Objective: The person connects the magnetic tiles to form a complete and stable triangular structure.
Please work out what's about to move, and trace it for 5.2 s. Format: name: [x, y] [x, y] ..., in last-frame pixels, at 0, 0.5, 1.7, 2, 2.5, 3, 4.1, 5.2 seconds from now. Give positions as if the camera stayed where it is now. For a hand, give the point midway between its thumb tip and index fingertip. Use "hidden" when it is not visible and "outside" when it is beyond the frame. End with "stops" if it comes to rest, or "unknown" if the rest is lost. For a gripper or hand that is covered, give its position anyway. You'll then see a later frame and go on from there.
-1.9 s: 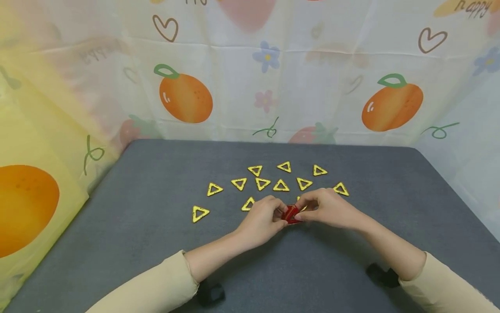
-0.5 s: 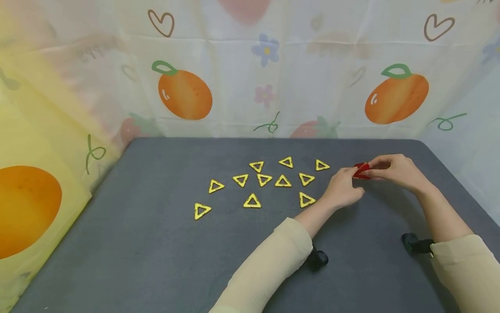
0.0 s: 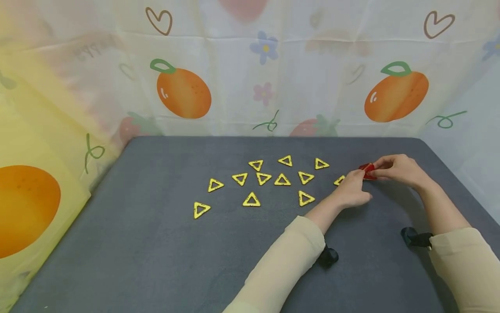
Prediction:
left hand: [363, 181] [362, 183] [345, 154] [324, 153] [270, 160] [216, 178] [199, 208] [197, 210]
right hand: [364, 172] [363, 174] [351, 159] [344, 165] [338, 172] [337, 174] [336, 179] [334, 180]

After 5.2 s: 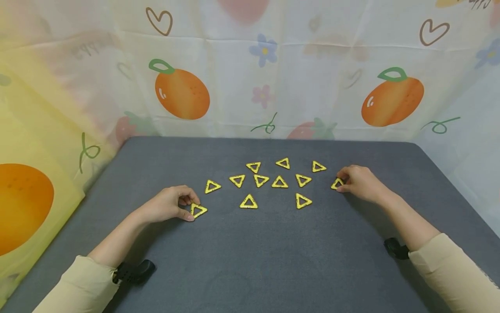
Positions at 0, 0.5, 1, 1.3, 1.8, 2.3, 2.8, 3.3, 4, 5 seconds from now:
yellow and red triangle tile: [338, 184] [338, 183] [309, 184] [281, 200] [264, 224] [261, 231] stops
yellow and red triangle tile: [198, 210] [198, 211] [198, 211] [198, 210] [198, 210] [198, 211] [198, 211] [198, 211] [197, 209] [234, 212]
left hand: [194, 212] [193, 212] [193, 213] [193, 212] [194, 213] [193, 213] [194, 213] [194, 213] [194, 211] [230, 215]
right hand: [331, 183] [332, 182] [302, 183] [275, 198] [259, 223] [257, 230] stops

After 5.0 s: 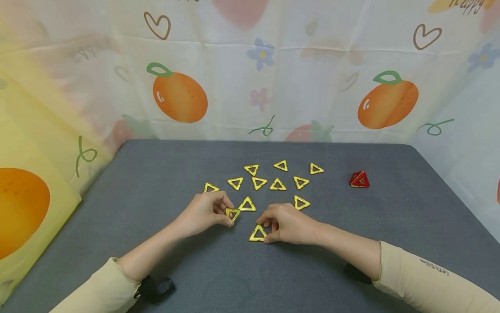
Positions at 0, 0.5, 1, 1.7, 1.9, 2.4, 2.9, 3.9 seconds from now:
yellow and red triangle tile: [232, 215] [247, 220] [250, 225] stops
left hand: [228, 217] [243, 223] [246, 227] [248, 232] stops
right hand: [255, 233] [255, 233] [255, 233] [256, 233] [256, 233] [255, 233] [257, 231] [293, 195]

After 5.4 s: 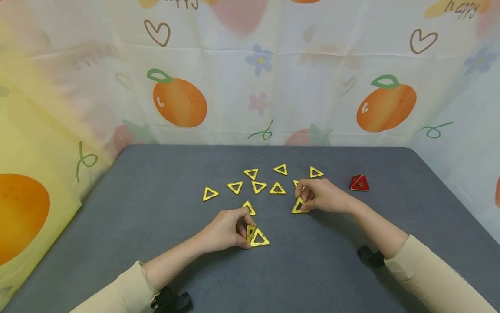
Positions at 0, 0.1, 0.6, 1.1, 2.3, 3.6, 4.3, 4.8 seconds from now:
yellow and red triangle tile: [299, 206] [297, 207] [275, 218] [270, 227] [265, 230] [263, 233] stops
right hand: [293, 204] [290, 205] [271, 216] [266, 226] [259, 231] [256, 234] [268, 212] [288, 173]

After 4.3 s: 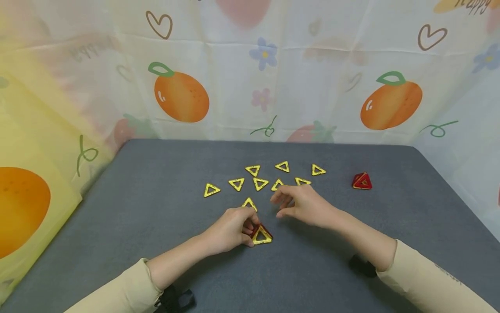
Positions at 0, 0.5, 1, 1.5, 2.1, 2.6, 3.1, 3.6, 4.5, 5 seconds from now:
yellow and red triangle tile: [318, 170] [318, 170] [318, 170] [318, 170] [317, 169] [317, 168] [318, 167] [319, 163] [307, 168] [292, 184]
right hand: [270, 209] [290, 170] [302, 155] [304, 161] [307, 167] [308, 167] [308, 166] [310, 161] [300, 170] [287, 184]

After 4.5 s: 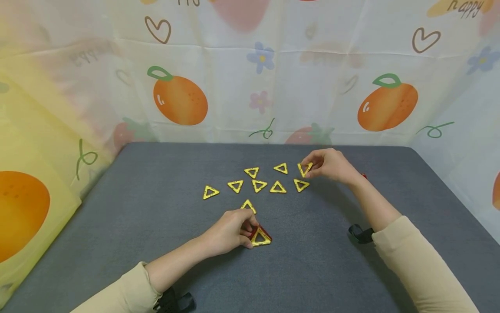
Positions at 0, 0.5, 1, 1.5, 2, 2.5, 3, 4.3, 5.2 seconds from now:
yellow and red triangle tile: [305, 170] [290, 185] [273, 210] [265, 230] [262, 235] stops
right hand: [299, 172] [285, 186] [270, 207] [264, 227] [259, 231] [258, 231] [257, 232] [260, 239] [261, 238]

